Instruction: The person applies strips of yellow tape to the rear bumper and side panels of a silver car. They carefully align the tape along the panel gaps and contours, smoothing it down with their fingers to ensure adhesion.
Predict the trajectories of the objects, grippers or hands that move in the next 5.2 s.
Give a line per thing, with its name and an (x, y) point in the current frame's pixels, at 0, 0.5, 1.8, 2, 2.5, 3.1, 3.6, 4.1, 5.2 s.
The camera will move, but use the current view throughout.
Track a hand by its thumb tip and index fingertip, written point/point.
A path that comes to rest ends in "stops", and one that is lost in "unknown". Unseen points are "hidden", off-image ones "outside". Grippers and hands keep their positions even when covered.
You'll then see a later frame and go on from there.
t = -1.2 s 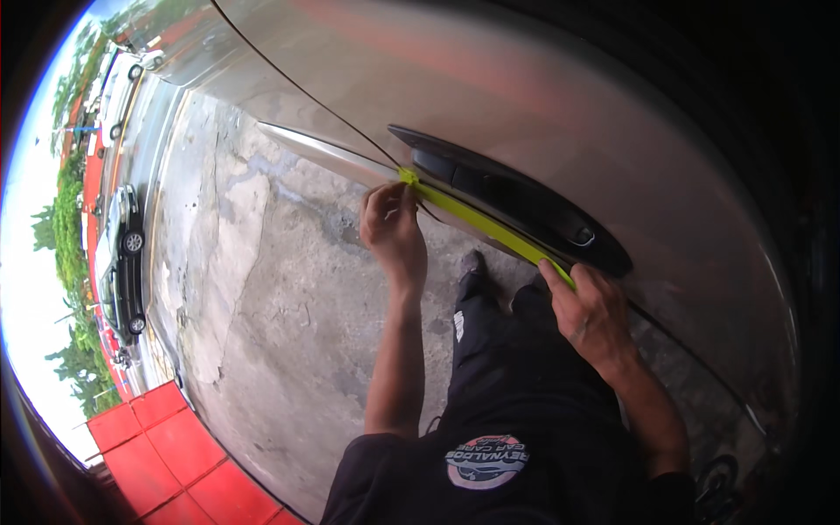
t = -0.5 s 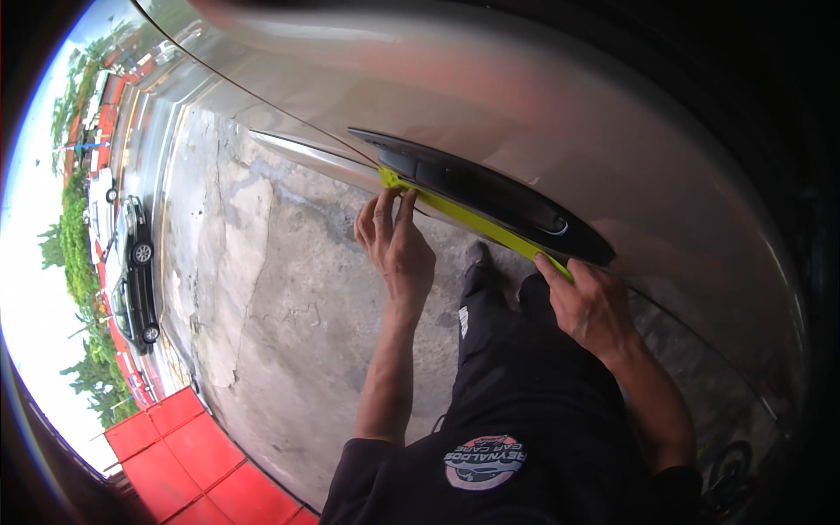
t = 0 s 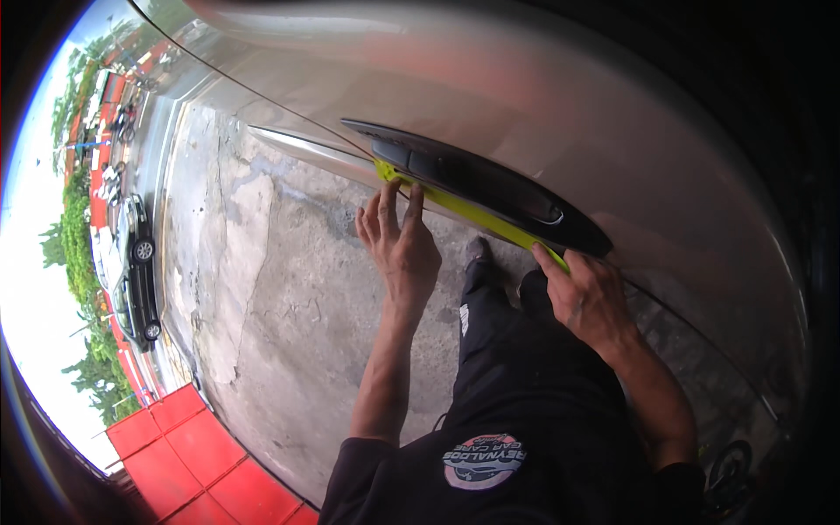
roll of yellow masking tape: (558, 261) (559, 270) (571, 274) (570, 269) (563, 262) (562, 261) (570, 269) (580, 282) (609, 283)
left hand: (413, 224)/(420, 185) (428, 235)/(442, 193) (463, 256)/(484, 217) (462, 256)/(484, 215) (463, 256)/(483, 216) (449, 248)/(464, 207) (476, 261)/(504, 225) (470, 263)/(497, 223) (469, 257)/(493, 211)
right hand: (558, 273)/(542, 246) (563, 288)/(547, 262) (567, 287)/(554, 265) (566, 281)/(557, 259) (560, 270)/(550, 244) (559, 278)/(548, 249) (569, 280)/(555, 255) (590, 310)/(593, 285) (608, 296)/(600, 277)

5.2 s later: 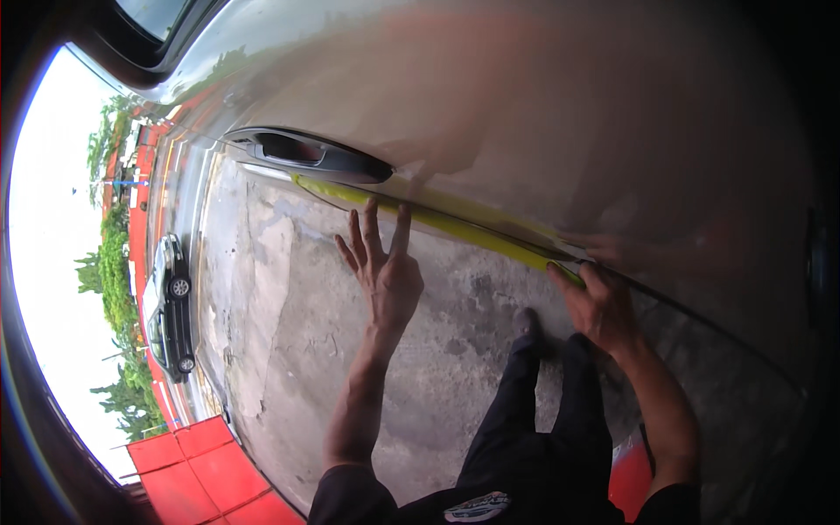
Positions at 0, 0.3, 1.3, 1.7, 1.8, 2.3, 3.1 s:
left hand: (399, 258)/(407, 206) (401, 259)/(405, 205) (408, 262)/(416, 207) (416, 262)/(431, 209) (415, 261)/(431, 209) (397, 245)/(408, 199) (385, 250)/(393, 196)
right hand: (574, 292)/(555, 268) (573, 285)/(554, 262) (563, 280)/(544, 259) (563, 281)/(547, 256) (568, 283)/(556, 255) (578, 305)/(585, 293) (581, 289)/(581, 282)

